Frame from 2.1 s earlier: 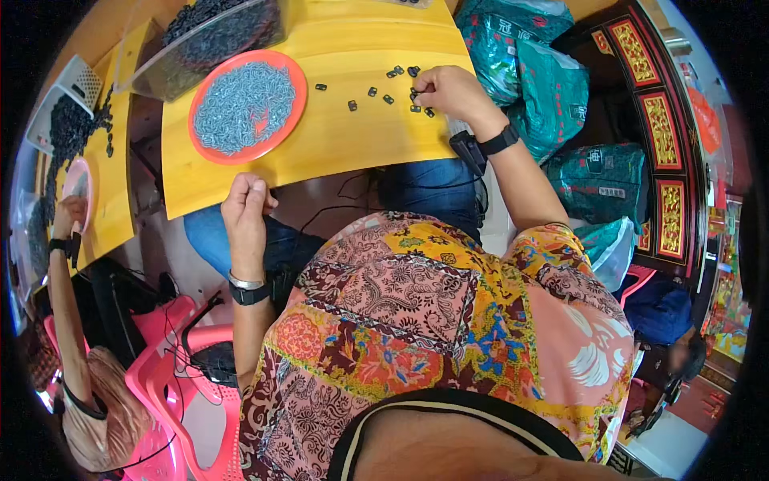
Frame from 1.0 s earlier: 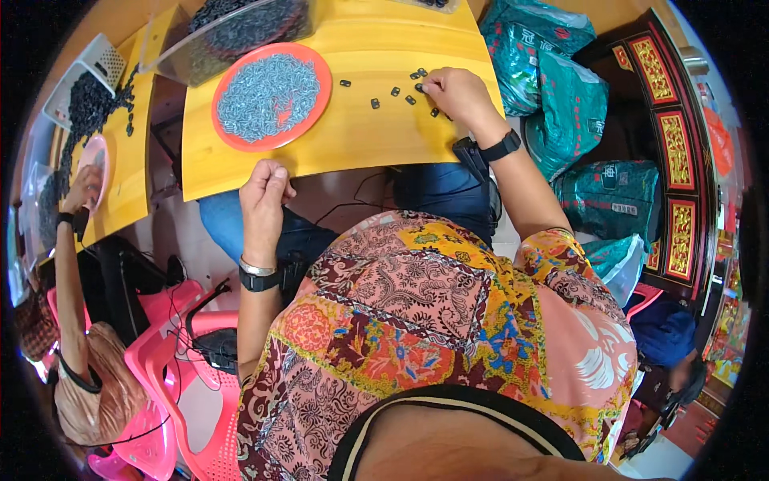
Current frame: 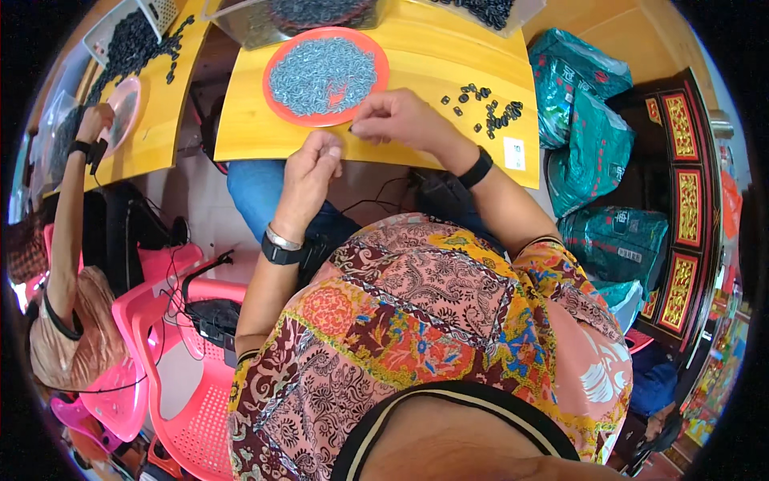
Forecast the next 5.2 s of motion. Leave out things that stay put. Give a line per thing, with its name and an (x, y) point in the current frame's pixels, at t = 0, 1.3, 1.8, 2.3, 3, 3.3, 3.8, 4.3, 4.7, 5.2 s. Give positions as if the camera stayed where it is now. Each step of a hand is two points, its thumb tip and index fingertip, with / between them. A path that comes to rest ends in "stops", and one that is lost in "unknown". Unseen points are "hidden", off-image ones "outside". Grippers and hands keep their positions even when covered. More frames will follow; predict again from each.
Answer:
left hand: (334, 148)/(337, 153) (312, 146)/(320, 156) (311, 145)/(318, 151) (308, 135)/(315, 141) (311, 141)/(316, 147) (311, 140)/(316, 148) (312, 143)/(317, 150) (311, 143)/(317, 150) (310, 144)/(319, 151) (315, 144)/(324, 148)
right hand: (356, 129)/(357, 130) (345, 68)/(344, 66) (333, 89)/(329, 89) (318, 116)/(318, 119) (321, 130)/(325, 129) (321, 126)/(324, 126) (321, 130)/(326, 130) (323, 130)/(328, 128) (319, 134)/(322, 134) (325, 136)/(326, 136)

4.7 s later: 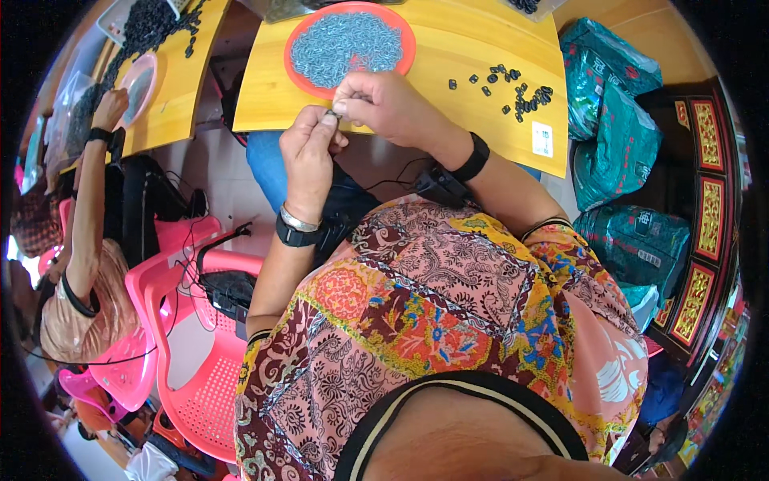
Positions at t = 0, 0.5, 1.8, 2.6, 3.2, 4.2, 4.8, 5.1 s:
small black plastic cap: (493, 78) (493, 78) (452, 70) (378, 76) (356, 87) (345, 100) (352, 92) (352, 95)
left hand: (331, 117)/(340, 125) (336, 118)/(345, 123) (324, 120)/(330, 123) (331, 111)/(339, 113) (334, 110)/(341, 116) (335, 107)/(343, 115) (340, 101)/(348, 109) (346, 107)/(344, 108)
right hand: (340, 108)/(344, 109) (346, 110)/(348, 110) (454, 73)/(443, 61) (377, 75)/(366, 72) (364, 83)/(351, 82) (348, 101)/(340, 96) (356, 105)/(344, 87) (358, 108)/(342, 90)

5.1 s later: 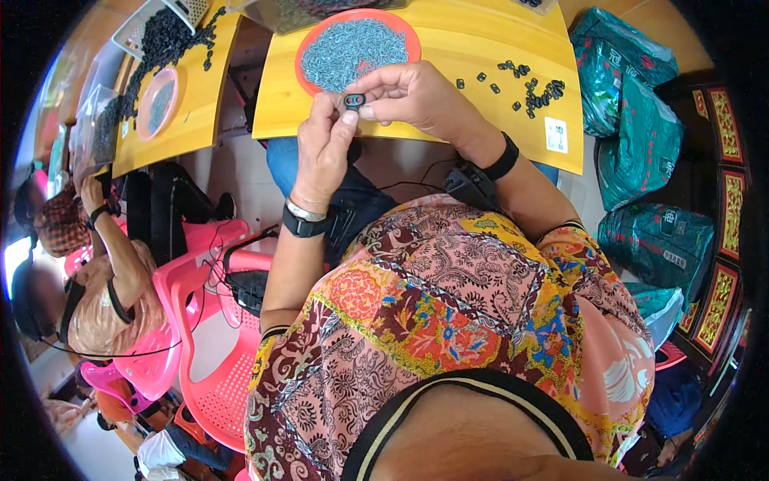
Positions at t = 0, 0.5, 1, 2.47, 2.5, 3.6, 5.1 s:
small black plastic piece: hidden hidden hidden hidden hidden (431, 75) (368, 121)
left hand: (352, 113)/(351, 113) (355, 116)/(347, 105) (353, 116)/(353, 109) (360, 121)/(363, 130) (360, 121)/(363, 130) (375, 109)/(381, 117) (368, 123)/(374, 131)
right hand: (363, 112)/(348, 96) (366, 116)/(346, 98) (364, 116)/(347, 105) (524, 64)/(521, 61) (522, 63)/(519, 60) (440, 73)/(430, 68) (379, 122)/(374, 116)

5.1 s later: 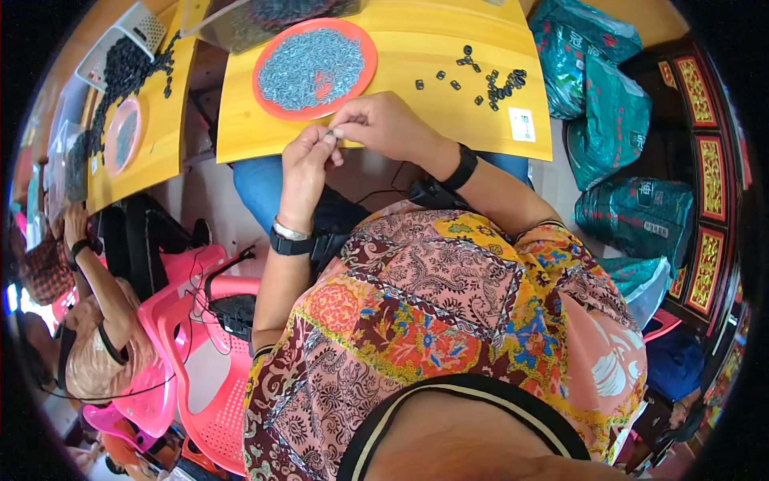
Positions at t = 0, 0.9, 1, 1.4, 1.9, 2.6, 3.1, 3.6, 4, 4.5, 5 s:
small black plastic piece: (330, 133) (323, 138) (325, 140) (324, 135) (311, 139) (307, 138) (309, 138) (311, 138) (305, 135) stops
left hand: (330, 135)/(337, 143) (316, 136)/(328, 141) (320, 138)/(332, 142) (322, 138)/(332, 144) (304, 141)/(314, 144) (300, 141)/(309, 144) unknown
right hand: (341, 133)/(335, 127) (335, 134)/(327, 132) (336, 136)/(330, 133) (333, 133)/(333, 130) (325, 90)/(326, 86) (332, 66)/(337, 66) (324, 79)/(326, 75) (327, 70)/(330, 70) (323, 70)/(326, 74) (334, 68)/(337, 66) (332, 83)/(340, 78)

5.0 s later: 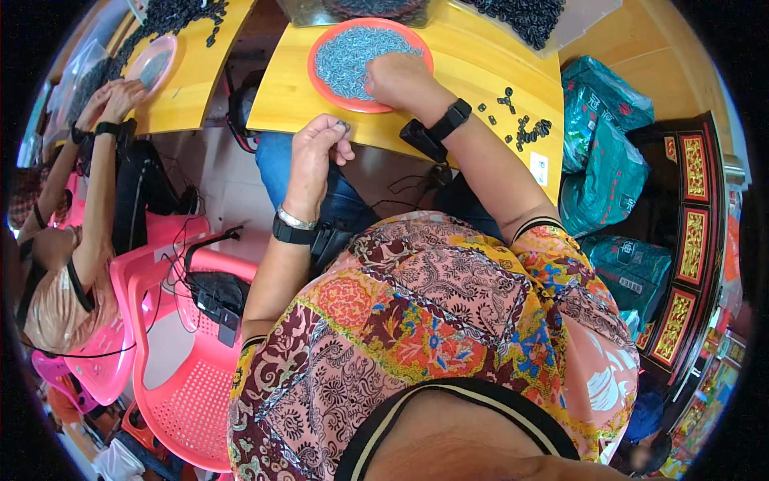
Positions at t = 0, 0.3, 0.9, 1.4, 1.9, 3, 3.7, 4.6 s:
small black plastic piece: (344, 125) (344, 125) (347, 127) (349, 127) hidden (351, 127) (353, 128) (289, 65)
right hand: (374, 84)/(382, 82) (379, 75)/(383, 73) (379, 66)/(382, 66) (376, 74)/(373, 73) (380, 75)/(381, 73) (361, 81)/(358, 79) (379, 57)/(373, 54) (385, 38)/(388, 37)

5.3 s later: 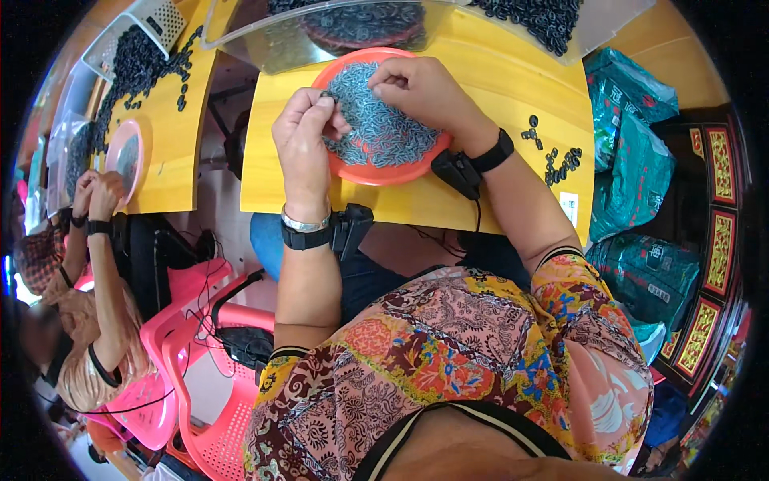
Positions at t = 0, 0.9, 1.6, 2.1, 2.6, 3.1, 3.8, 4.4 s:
small black plastic piece: (328, 97) (352, 99) (355, 99) (352, 101) (335, 90) (332, 86) (359, 92) (344, 98)
small black plastic cap: hidden hidden hidden hidden hidden (521, 122) (377, 63) (355, 76)
left hand: (323, 99)/(336, 105) (350, 105)/(355, 113) (353, 106)/(360, 112) (351, 103)/(358, 120) (332, 91)/(342, 99) (328, 88)/(338, 95) (358, 95)/(364, 103) (343, 101)/(352, 109)
right hand: (377, 92)/(376, 91) (366, 85)/(365, 90) (366, 90)/(365, 93) (360, 93)/(361, 97) (382, 63)/(382, 60) (518, 113)/(525, 112) (387, 65)/(379, 58) (366, 79)/(355, 70)

